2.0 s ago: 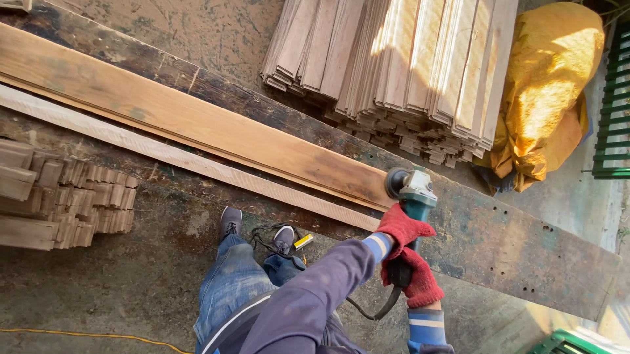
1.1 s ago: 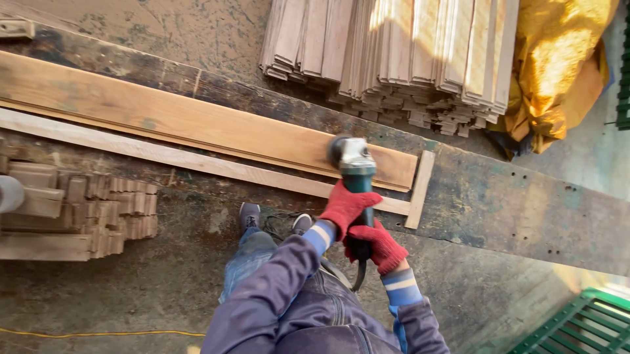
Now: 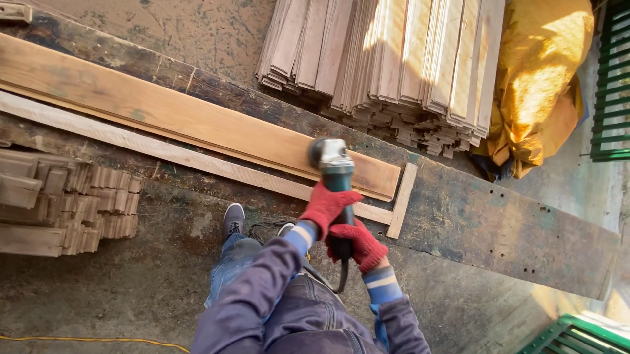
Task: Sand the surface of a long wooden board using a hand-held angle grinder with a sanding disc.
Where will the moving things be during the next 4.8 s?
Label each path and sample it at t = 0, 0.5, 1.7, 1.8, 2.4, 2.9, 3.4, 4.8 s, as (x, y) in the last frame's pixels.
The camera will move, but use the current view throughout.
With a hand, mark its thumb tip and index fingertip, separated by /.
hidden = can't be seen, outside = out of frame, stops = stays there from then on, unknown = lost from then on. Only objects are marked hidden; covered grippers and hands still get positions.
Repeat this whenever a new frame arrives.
teal angle grinder: (338, 184) (390, 205) (397, 204) (393, 202) (266, 154) (379, 198) (367, 205) (383, 215)
left hand: (360, 198)/(341, 184) (406, 227)/(391, 209) (409, 226)/(393, 211) (405, 223)/(390, 208) (291, 159)/(275, 149) (393, 220)/(376, 201) (387, 225)/(368, 204) (397, 237)/(380, 215)
right hand: (328, 231)/(332, 224) (374, 247)/(365, 252) (380, 243)/(366, 249) (374, 240)/(361, 246) (260, 204)/(266, 198) (355, 239)/(354, 233) (347, 249)/(349, 240) (356, 254)/(358, 245)

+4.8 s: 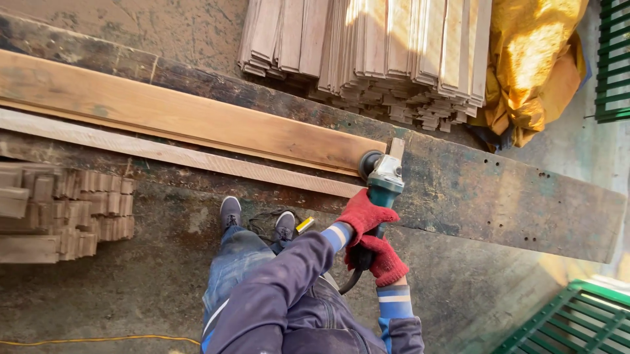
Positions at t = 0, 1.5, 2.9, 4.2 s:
teal angle grinder: (381, 199) (390, 198) (328, 168) (266, 147)
left hand: (396, 221)/(379, 200) (403, 220)/(391, 208) (348, 184)/(336, 170) (292, 155)/(276, 147)
right hand: (355, 241)/(357, 232) (376, 239)/(364, 246) (324, 217)/(320, 214) (263, 200)/(268, 194)

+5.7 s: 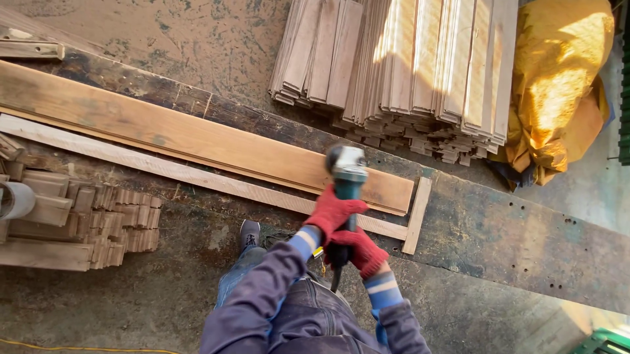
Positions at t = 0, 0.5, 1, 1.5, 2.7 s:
teal angle grinder: (348, 191) (396, 209) (370, 215) (376, 215) (394, 210)
left hand: (364, 209)/(350, 189) (406, 232)/(394, 213) (392, 235)/(372, 214) (395, 236)/(378, 216) (416, 230)/(397, 212)
right hand: (334, 239)/(328, 233) (373, 249)/(362, 253) (349, 269)/(351, 254) (355, 265)/(358, 251) (376, 253)/(376, 248)

